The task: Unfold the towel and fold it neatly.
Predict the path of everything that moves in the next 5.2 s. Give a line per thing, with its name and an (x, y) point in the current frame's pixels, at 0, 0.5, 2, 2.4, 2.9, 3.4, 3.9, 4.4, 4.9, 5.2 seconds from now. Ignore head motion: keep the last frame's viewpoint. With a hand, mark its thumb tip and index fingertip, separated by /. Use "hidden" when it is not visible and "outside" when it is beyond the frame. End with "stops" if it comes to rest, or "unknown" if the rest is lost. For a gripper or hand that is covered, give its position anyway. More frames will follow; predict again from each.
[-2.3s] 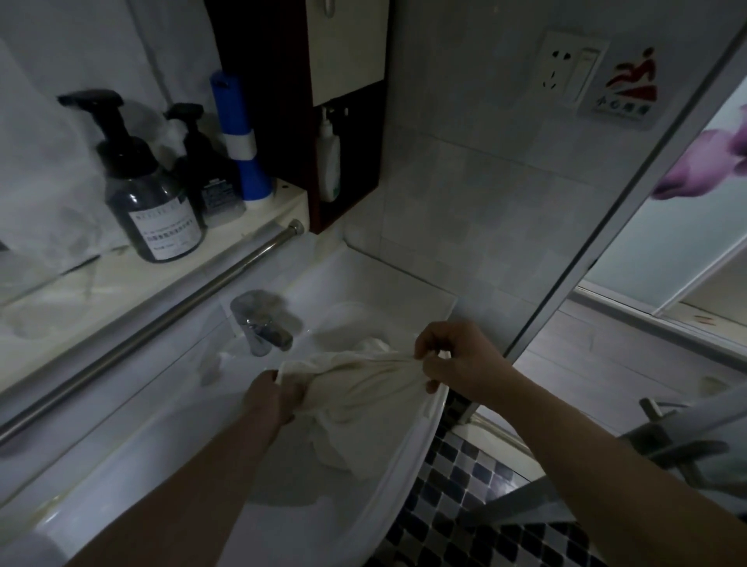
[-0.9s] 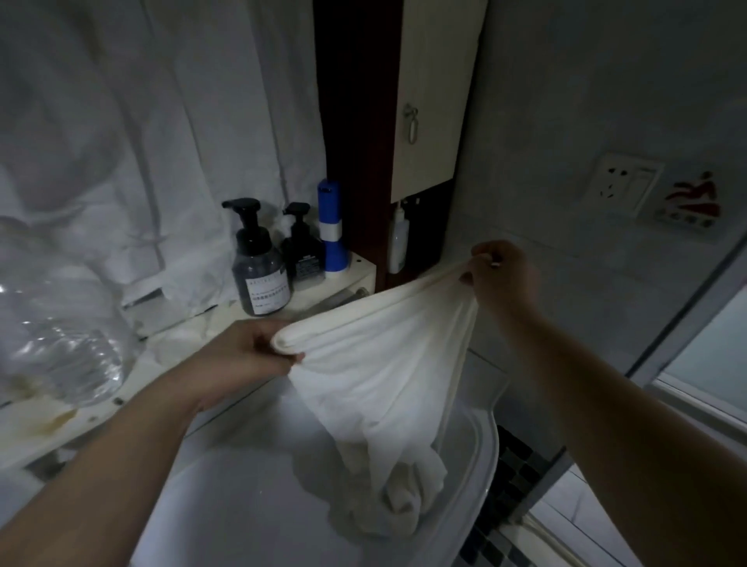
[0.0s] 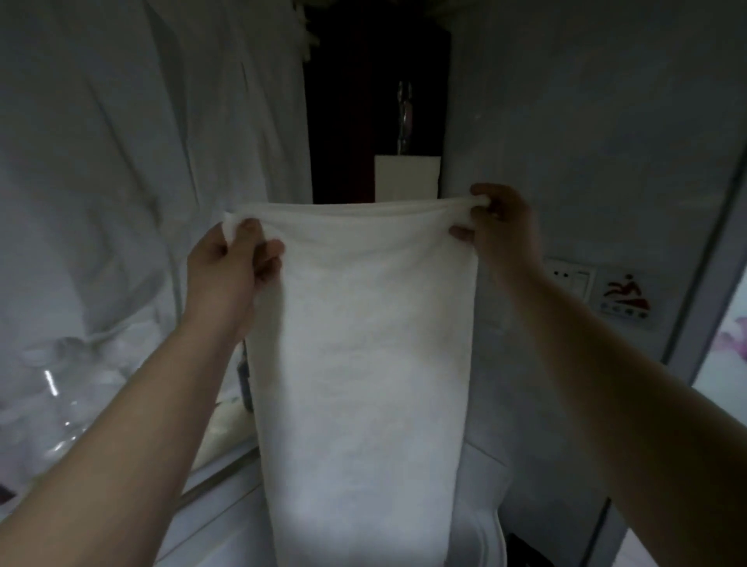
white towel: (364, 392) (366, 367) (262, 421) (153, 404) (110, 447) outside outside outside outside outside
left hand: (256, 223)/(260, 228) (247, 215)/(254, 220) (36, 236)/(61, 238) outside outside outside outside outside outside outside
right hand: (472, 215)/(468, 193) (464, 200)/(463, 179) (362, 202)/(358, 179) (267, 166)/(265, 138) (230, 198)/(230, 171) (314, 280)/(306, 269) (325, 439)/(319, 439) (285, 509)/(276, 504) (259, 537)/(272, 512) outside

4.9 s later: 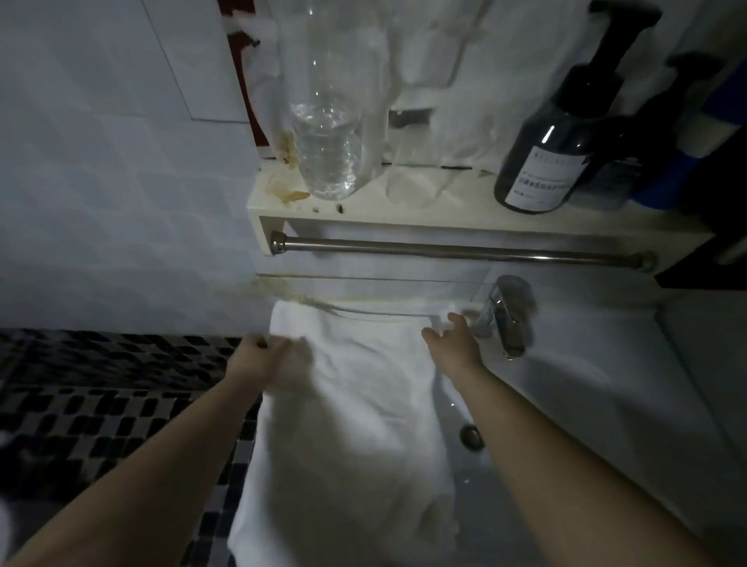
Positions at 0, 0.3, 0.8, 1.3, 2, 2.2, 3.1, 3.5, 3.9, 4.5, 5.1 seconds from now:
white towel: (350, 433) (349, 444) (347, 444) (343, 490) (343, 486) (345, 482) (353, 509) (343, 507) (344, 509) (344, 510) (354, 488)
left hand: (289, 338)/(278, 348) (288, 399)/(269, 409) (281, 461)/(272, 466) (258, 520)/(259, 514) (275, 496)/(274, 491) (271, 487)/(271, 486) (251, 479)/(265, 468) (255, 545)/(256, 540) (251, 451)/(264, 445) (269, 499)/(259, 488) (296, 384)/(285, 353)
right hand: (426, 328)/(445, 316) (414, 405)/(422, 409) (425, 458)/(429, 461) (425, 549)/(424, 546) (415, 519)/(417, 510) (423, 509)/(416, 494) (448, 534)/(450, 491) outside/(435, 547) (441, 482)/(435, 459) (434, 533)/(432, 534) (432, 401)/(429, 399)

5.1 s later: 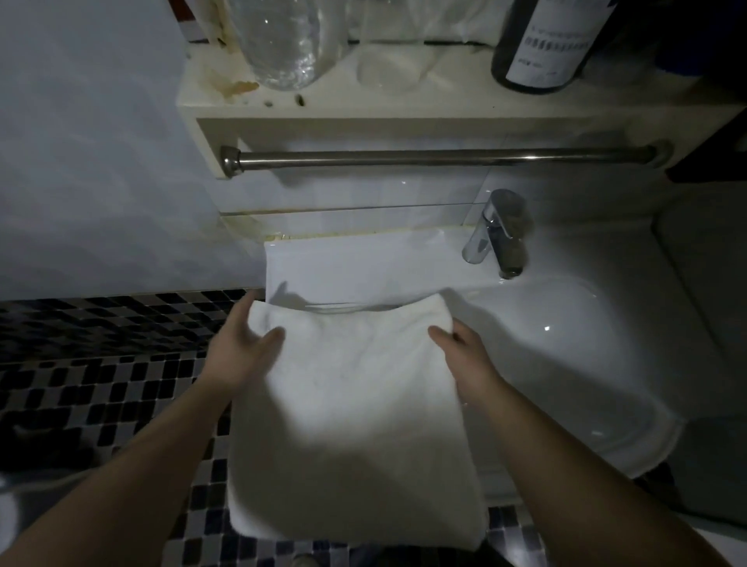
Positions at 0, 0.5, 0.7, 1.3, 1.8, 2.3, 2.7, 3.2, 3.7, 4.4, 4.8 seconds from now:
white towel: (354, 421) (350, 420) (351, 422) (358, 437) (355, 433) (351, 395) (340, 332) (330, 284) (349, 396) (345, 370) (340, 366)
left hand: (280, 326)/(264, 295) (271, 335)/(266, 337) (263, 329)/(263, 321) (260, 358)/(256, 349) (278, 347)/(261, 351) (263, 310)/(270, 320) (214, 254)/(217, 245) (76, 193)/(84, 156) (234, 298)/(233, 288) (284, 369)/(260, 377) (265, 360)/(264, 373)
right hand: (427, 330)/(424, 328) (387, 333)/(391, 334) (395, 329)/(394, 330) (426, 369)/(435, 345) (390, 359)/(390, 371) (407, 303)/(403, 291) (436, 252)/(440, 223) (532, 179)/(581, 117) (456, 286)/(468, 275) (417, 345)/(440, 337) (389, 341)/(385, 347)

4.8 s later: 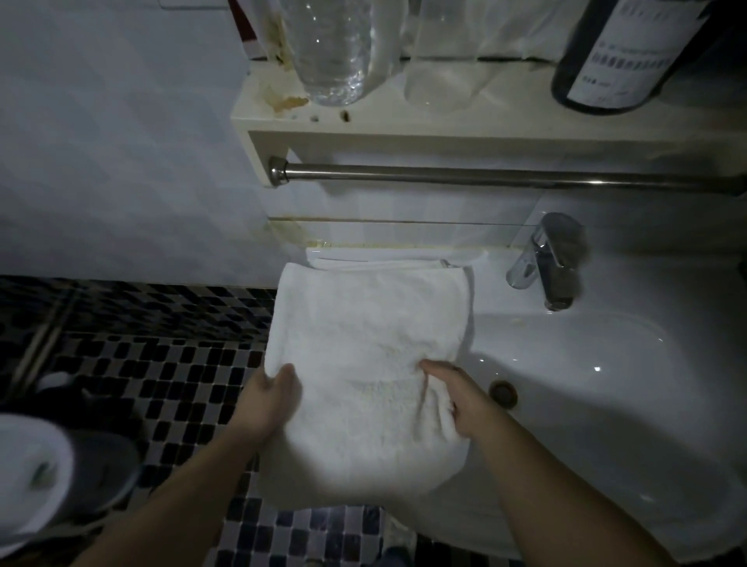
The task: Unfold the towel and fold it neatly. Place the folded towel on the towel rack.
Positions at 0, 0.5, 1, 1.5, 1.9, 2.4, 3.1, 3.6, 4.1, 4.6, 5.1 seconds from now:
white towel: (364, 380) (380, 371) (396, 334) (401, 351) (458, 504) outside hidden hidden hidden hidden hidden
left hand: (291, 364)/(289, 376) (305, 350)/(306, 359) (291, 261)/(298, 282) (333, 249)/(338, 261) (436, 348)/(423, 338) outside unknown
right hand: (417, 361)/(413, 365) (449, 349)/(436, 350) (503, 280)/(502, 271) (571, 390)/(644, 372) outside unknown

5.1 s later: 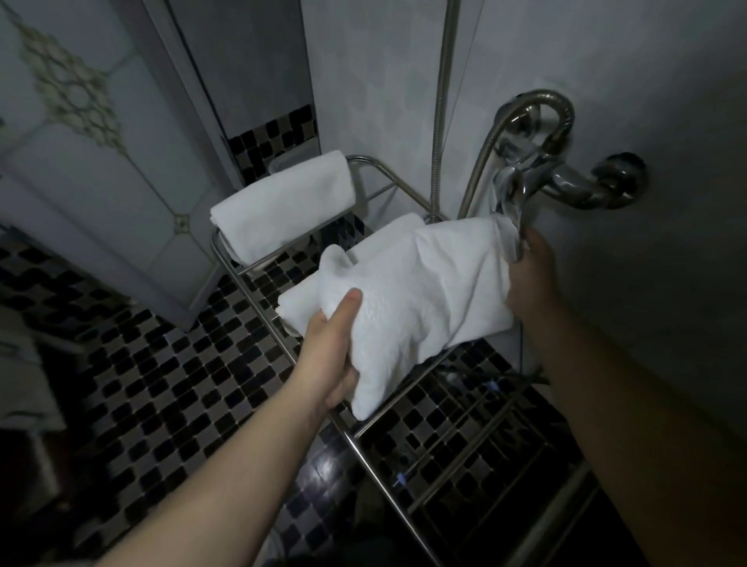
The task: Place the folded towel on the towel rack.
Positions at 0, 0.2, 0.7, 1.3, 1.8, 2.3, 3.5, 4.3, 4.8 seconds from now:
white towel: (414, 302) (434, 325) (473, 380) (447, 370) (426, 372) (432, 356) (436, 360) stops
left hand: (358, 290)/(371, 294) (379, 318)/(402, 325) (412, 360)/(431, 359) (403, 392)/(411, 403) (366, 395)/(362, 408) (420, 388)/(395, 358) (410, 401)/(398, 372) (357, 365)/(361, 374) (358, 362)/(352, 367)
right hand: (502, 227)/(494, 222) (526, 246)/(522, 241) (559, 273)/(557, 264) (516, 279)/(511, 270) (481, 289)/(481, 286) (445, 338)/(441, 310) (468, 350)/(457, 328) (477, 280)/(483, 278) (478, 265)/(488, 263)

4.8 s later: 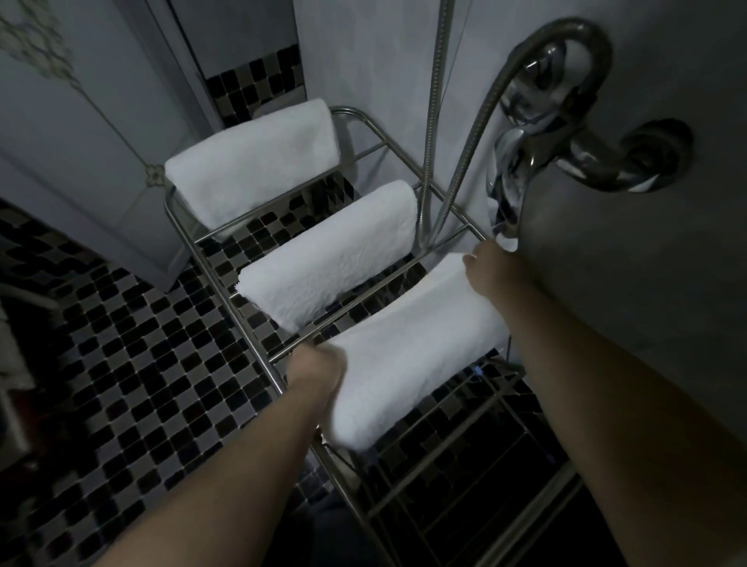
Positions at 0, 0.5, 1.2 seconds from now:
left hand: (325, 348)/(321, 352) (356, 403)/(323, 373) (331, 381)/(321, 362)
right hand: (470, 246)/(483, 243) (500, 291)/(498, 276) (501, 283)/(496, 264)

